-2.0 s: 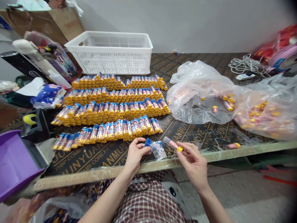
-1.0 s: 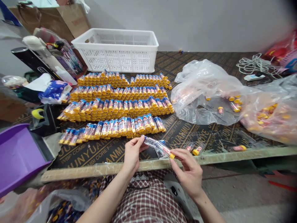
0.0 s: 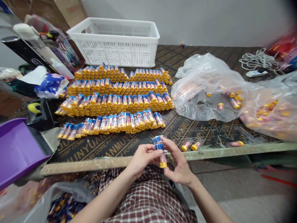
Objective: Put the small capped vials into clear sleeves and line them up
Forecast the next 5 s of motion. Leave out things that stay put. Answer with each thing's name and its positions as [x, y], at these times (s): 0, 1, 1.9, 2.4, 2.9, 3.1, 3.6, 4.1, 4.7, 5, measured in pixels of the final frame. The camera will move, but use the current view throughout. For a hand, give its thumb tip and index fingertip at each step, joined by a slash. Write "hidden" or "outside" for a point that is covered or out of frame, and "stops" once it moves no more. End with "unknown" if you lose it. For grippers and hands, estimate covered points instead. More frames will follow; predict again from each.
pink vial with yellow cap: [161, 156] [108, 122] hidden hidden hidden hidden hidden hidden hidden hidden
clear sleeve with blue top: [160, 152] [109, 119] hidden hidden hidden hidden hidden hidden hidden hidden
pink vial with yellow cap: [187, 145] [184, 143] [172, 138] [177, 135] [168, 142] [166, 143] [155, 148] [159, 157] [155, 155] [114, 131]
clear sleeve with blue top: hidden hidden [158, 142] [158, 141] [149, 136] [148, 137] [149, 139] [158, 152] [155, 151] [121, 129]
left hand: [164, 151]/[163, 152] [118, 116]/[111, 113] [154, 139]/[155, 141] [154, 139]/[150, 141] [147, 134]/[145, 135] [144, 132]/[144, 136] [151, 137]/[148, 133] [163, 151]/[162, 150] [161, 151]/[161, 151] [131, 133]/[126, 130]
right hand: [165, 164]/[164, 142] [185, 140]/[191, 138] [164, 141]/[171, 132] [176, 138]/[179, 129] [173, 152]/[172, 144] [171, 153]/[171, 146] [164, 156]/[158, 151] [163, 163]/[159, 140] [160, 162]/[161, 137] [173, 146]/[171, 132]

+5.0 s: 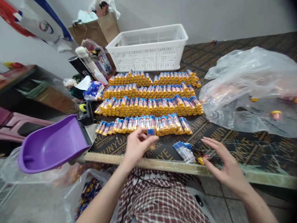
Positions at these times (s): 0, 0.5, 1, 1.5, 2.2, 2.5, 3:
pink vial with yellow cap: [145, 133] [132, 123] hidden hidden hidden hidden hidden
clear sleeve with blue top: [148, 132] [132, 121] hidden hidden hidden hidden hidden
pink vial with yellow cap: [207, 157] [204, 158] [213, 149] [219, 150] [202, 153] [192, 154] [189, 162]
clear sleeve with blue top: hidden hidden [182, 149] [183, 149] [177, 143] [177, 144] [184, 155]
left hand: [158, 137]/[152, 133] [142, 119]/[137, 117] [177, 146]/[176, 149] [178, 148]/[176, 149] [172, 138]/[171, 141] [172, 137]/[172, 142] [191, 156]/[189, 155]
right hand: [203, 157]/[202, 141] [203, 159]/[198, 153] [213, 151]/[210, 143] [214, 151]/[215, 144] [204, 163]/[208, 158] [196, 164]/[197, 159] [193, 169]/[195, 149]

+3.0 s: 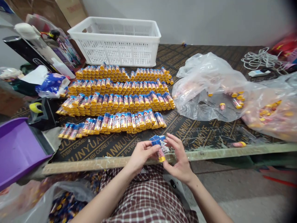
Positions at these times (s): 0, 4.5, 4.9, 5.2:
pink vial with yellow cap: hidden hidden [188, 128] [185, 135]
left hand: [162, 147]/[162, 147] [153, 141]/[152, 143] [154, 144]/[153, 146] [152, 140]/[146, 140]
right hand: [166, 158]/[166, 140] [181, 122]/[183, 121] [183, 129]/[183, 128] [184, 138]/[184, 124]

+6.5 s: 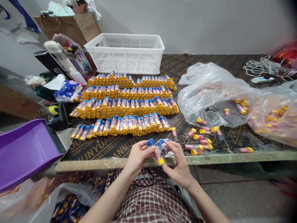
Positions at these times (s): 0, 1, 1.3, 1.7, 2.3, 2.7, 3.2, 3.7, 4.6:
pink vial with yellow cap: [158, 155] [153, 155] [97, 126] hidden hidden hidden hidden hidden hidden
clear sleeve with blue top: [154, 149] [152, 151] [97, 124] hidden hidden hidden hidden hidden hidden
pink vial with yellow cap: [174, 134] [174, 134] [174, 134] [176, 134] [187, 133] [186, 138] [182, 138] [173, 144] [165, 157]
clear sleeve with blue top: hidden hidden hidden hidden [163, 145] [164, 144] [161, 141] [154, 139] [163, 153]
left hand: [157, 147]/[154, 143] [155, 149]/[152, 149] [103, 121]/[98, 124] [109, 118]/[106, 120] [159, 144]/[158, 146] [160, 144]/[159, 146] [160, 142]/[154, 139] [151, 134]/[150, 139] [168, 153]/[166, 152]
right hand: [165, 161]/[165, 143] [164, 159]/[167, 136] [175, 136]/[177, 128] [177, 138]/[177, 130] [182, 136]/[187, 123] [182, 139]/[182, 137] [184, 146]/[182, 140] [177, 154]/[176, 145] [168, 164]/[166, 141]

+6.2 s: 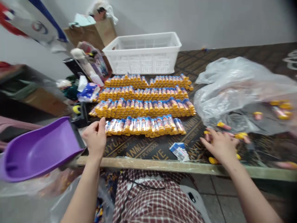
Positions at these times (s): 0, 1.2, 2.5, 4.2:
pink vial with yellow cap: [209, 136] [200, 153] [177, 155] hidden
clear sleeve with blue top: hidden [180, 149] [172, 146] hidden
right hand: [203, 138]/[207, 131] [199, 154]/[195, 151] [186, 164]/[182, 153] unknown

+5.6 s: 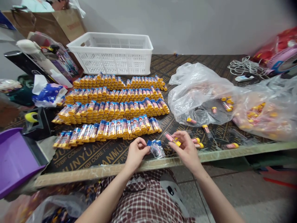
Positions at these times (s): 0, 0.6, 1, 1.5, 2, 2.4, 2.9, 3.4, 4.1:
pink vial with yellow cap: [173, 140] [191, 129] hidden hidden hidden hidden hidden hidden hidden
clear sleeve with blue top: [153, 147] [144, 145] [146, 148] [145, 145] [140, 143] [141, 148] [150, 157] [150, 158] [68, 132]
pink vial with yellow cap: [192, 120] [192, 120] [192, 120] [192, 120] [157, 150] [147, 153] [151, 162] [152, 163] [67, 136]
left hand: [152, 147]/[146, 146] [143, 146]/[141, 145] [147, 150]/[142, 146] [145, 144]/[142, 144] [135, 139]/[134, 145] [136, 140]/[137, 143] [153, 155]/[153, 154] [155, 157]/[154, 155] [72, 127]/[65, 128]
right hand: [172, 142]/[173, 133] [194, 133]/[196, 127] unknown

